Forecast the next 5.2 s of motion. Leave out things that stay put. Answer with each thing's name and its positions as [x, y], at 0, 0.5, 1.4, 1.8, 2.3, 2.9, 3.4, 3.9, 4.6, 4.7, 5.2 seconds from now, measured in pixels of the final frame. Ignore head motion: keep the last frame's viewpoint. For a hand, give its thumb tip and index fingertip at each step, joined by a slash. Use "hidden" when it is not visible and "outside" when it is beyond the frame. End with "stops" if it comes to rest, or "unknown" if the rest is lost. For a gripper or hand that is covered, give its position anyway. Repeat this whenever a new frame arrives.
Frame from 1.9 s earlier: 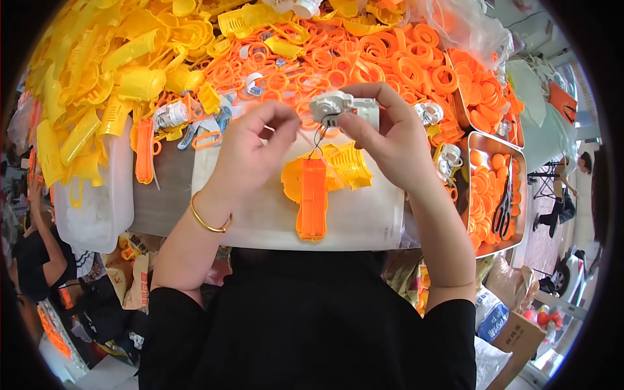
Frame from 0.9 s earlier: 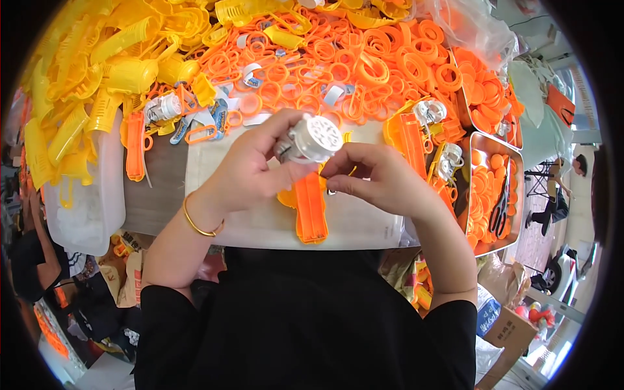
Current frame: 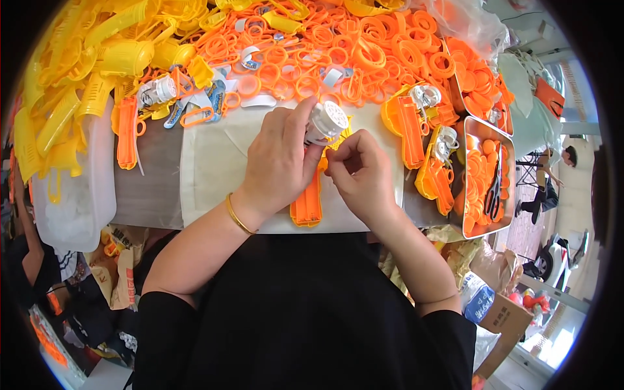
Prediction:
yellow toy gun shell: [334, 148] [334, 148] [334, 148] [325, 166] [318, 154] [325, 159] [326, 154] [324, 160] [279, 129] [272, 136] [297, 164]
white motor unit with tube: [325, 123] [331, 123] [337, 140] [325, 154] [352, 149] [326, 138] [326, 132] [326, 138] [320, 140] stops
orange battery holder: [307, 200] [307, 200] [307, 200] [293, 186] [291, 186] [276, 179] [270, 172] [267, 176] [274, 149] [275, 145] [262, 192]
left hand: [317, 144]/[311, 96] [323, 146]/[314, 97] [332, 179]/[331, 121] [319, 181]/[294, 138] [317, 179]/[300, 136] [307, 163]/[294, 124] [307, 161]/[290, 121] [306, 164]/[290, 125] [307, 176]/[308, 160] [301, 189]/[305, 163] [309, 152]/[305, 130]
right hand: [328, 156]/[338, 154] [333, 159]/[344, 156] [353, 168]/[342, 116] [348, 164]/[310, 135] [347, 165]/[342, 125] [338, 154]/[327, 122] [335, 146]/[329, 127] [333, 152]/[329, 132] [324, 164]/[324, 137] [319, 164]/[322, 135] [302, 189]/[291, 179]

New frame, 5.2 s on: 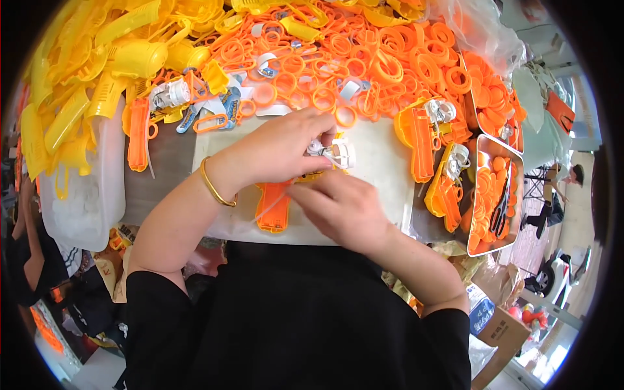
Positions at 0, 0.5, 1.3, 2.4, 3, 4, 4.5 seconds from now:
yellow toy gun shell: [310, 175] [321, 169] [291, 156] [303, 154] [320, 157] [320, 156] [192, 171]
white motor unit with tube: [331, 151] [324, 150] [321, 148] [322, 137] [325, 134] [321, 133] [188, 151]
orange battery holder: [274, 202] [262, 203] [274, 182] [281, 193] [281, 189] [281, 189] [154, 207]
orange ring trigger: hidden hidden hidden [303, 178] [310, 166] [308, 173] [168, 191]
left hand: [324, 165]/[321, 142] [313, 167]/[313, 138] [295, 64]/[301, 49] [303, 160]/[302, 124] [304, 154]/[302, 118] [308, 157]/[300, 117] [171, 160]/[177, 136]
right hand: [314, 201]/[304, 192] [371, 141]/[360, 128] [337, 55]/[337, 48] [310, 171]/[312, 164] [320, 183]/[321, 174] [311, 196]/[311, 183] [314, 158]/[314, 146]

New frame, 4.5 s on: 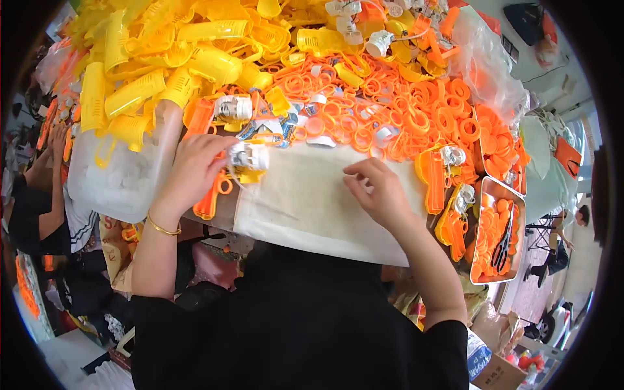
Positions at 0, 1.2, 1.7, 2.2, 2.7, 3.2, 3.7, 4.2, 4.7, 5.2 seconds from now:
yellow toy gun shell: [244, 175] [236, 146] stops
white motor unit with tube: [249, 156] [257, 132] stops
orange battery holder: [208, 195] hidden [225, 158] stops
orange ring trigger: [224, 184] hidden [238, 164] stops
yellow toy gun shell: hidden hidden hidden hidden outside [372, 197] [371, 190] stops
white motor unit with tube: [379, 43] [379, 43] [379, 43] [379, 43] [379, 43] [373, 47] [375, 91] [327, 147] [342, 154] [344, 165]
orange battery holder: hidden [433, 25] [433, 25] [433, 25] [417, 36] [414, 41] [408, 146] [358, 213] [350, 212] [346, 217]
left hand: [225, 162]/[237, 143] [329, 37]/[328, 5] outside outside outside [364, 186]/[365, 175] [363, 101]/[365, 78] [309, 147]/[317, 137] [332, 161]/[334, 144] [344, 176]/[343, 159]
right hand: [349, 184]/[350, 175] [406, 102]/[411, 88] [395, 102]/[404, 81] [343, 130]/[339, 119] [408, 50]/[410, 32] [402, 63]/[407, 51] [400, 181]/[398, 161] [347, 203]/[355, 188] [359, 197]/[368, 189] [359, 204]/[366, 193]

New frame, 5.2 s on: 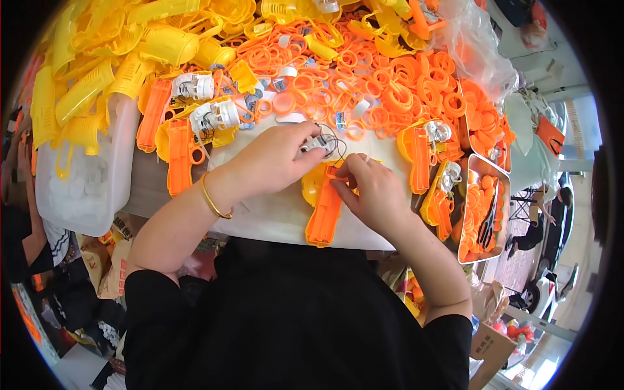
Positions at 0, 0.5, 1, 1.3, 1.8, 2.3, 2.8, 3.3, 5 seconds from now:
yellow toy gun shell: [313, 185] [313, 185] [313, 185] [313, 185] [313, 185] [313, 185] [313, 185] [356, 154] [353, 150]
white motor unit with tube: [320, 145] [283, 122] [331, 120] [379, 115] [401, 116] [318, 106] [338, 127] [361, 169] [366, 166]
left hand: [320, 157]/[317, 138] [292, 134]/[289, 105] [321, 133]/[343, 83] [333, 141]/[329, 107] [304, 124]/[300, 115] [326, 129]/[331, 102] [326, 155]/[320, 129] [336, 177]/[343, 150] [340, 181]/[345, 149]
right hand: [337, 186]/[345, 174] [361, 164]/[362, 150] [325, 134]/[337, 74] [361, 124]/[364, 92] [387, 121]/[386, 101] [332, 134]/[327, 117] [333, 165]/[329, 164] [361, 173]/[360, 160] [354, 180]/[356, 166]

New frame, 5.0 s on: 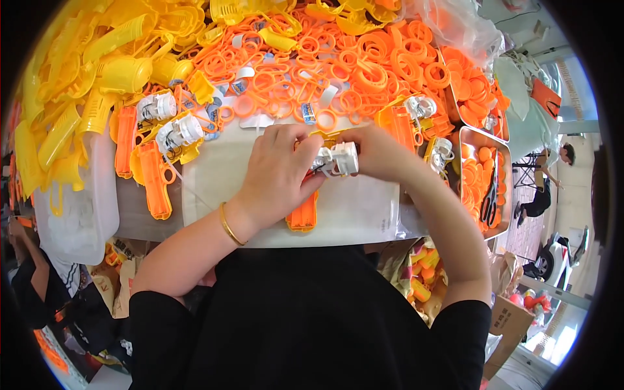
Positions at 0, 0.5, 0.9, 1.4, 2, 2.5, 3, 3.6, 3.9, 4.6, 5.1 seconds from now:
yellow toy gun shell: [327, 141] [317, 146] [323, 156] [323, 167] [328, 165] [325, 165] [320, 172] [325, 174] [324, 174] [305, 183] [310, 189]
white motor unit with tube: [335, 160] [328, 167] [349, 166] [341, 159] [335, 142] [335, 143] [327, 153] [325, 152] [327, 153] [322, 160] [315, 169]
orange battery holder: [303, 207] [303, 193] [305, 197] [293, 193] [283, 185] [281, 189] [283, 186] hidden hidden [267, 204] [255, 216]
left hand: [318, 177]/[316, 143] [313, 184]/[300, 144] [313, 181]/[310, 141] [305, 174]/[301, 145] [302, 156]/[296, 133] [303, 157]/[294, 137] [288, 174]/[280, 158] [306, 167]/[302, 156] [304, 159]/[301, 153] [318, 165]/[313, 150] [307, 184]/[307, 161]
right hand: [336, 172]/[337, 157] [341, 181]/[317, 143] [353, 174]/[339, 135] [341, 175]/[340, 142] [350, 157]/[336, 131] [353, 159]/[338, 136] [342, 177]/[333, 152] [340, 175]/[330, 150] [339, 173]/[330, 149] [323, 183]/[320, 159] [366, 211]/[348, 206]

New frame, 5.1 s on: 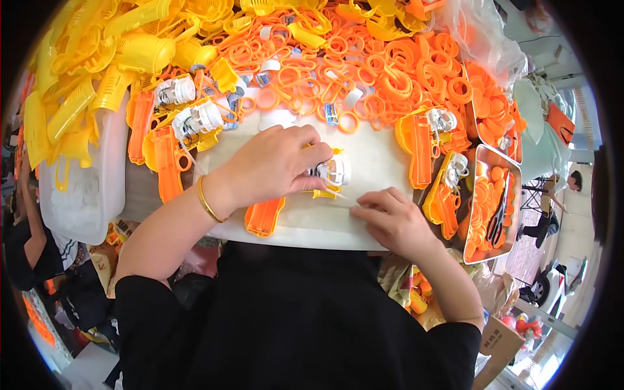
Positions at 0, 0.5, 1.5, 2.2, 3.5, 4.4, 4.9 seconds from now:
yellow toy gun shell: [325, 190] [320, 147] [315, 154] [321, 156] [268, 96] [294, 102] [269, 93]
white motor unit with tube: [330, 171] [322, 122] [317, 132] [320, 134] [287, 93] [303, 79] [303, 79]
orange battery holder: [264, 213] [264, 180] [280, 187] [285, 185] [258, 135] [270, 91] [249, 118]
orange ring trigger: hidden hidden [302, 193] [308, 174] [279, 133] [275, 126] [272, 122]
left hand: [320, 185]/[322, 161] [310, 144]/[310, 118] [290, 148]/[293, 129] [304, 156]/[292, 133] [256, 136]/[245, 96] [289, 114]/[285, 61] outside
right hand: [376, 217]/[359, 210] [316, 50]/[311, 44] [305, 192]/[308, 183] [312, 186]/[318, 176] [306, 111]/[291, 82] [362, 43]/[378, 16] [359, 73]/[361, 46]

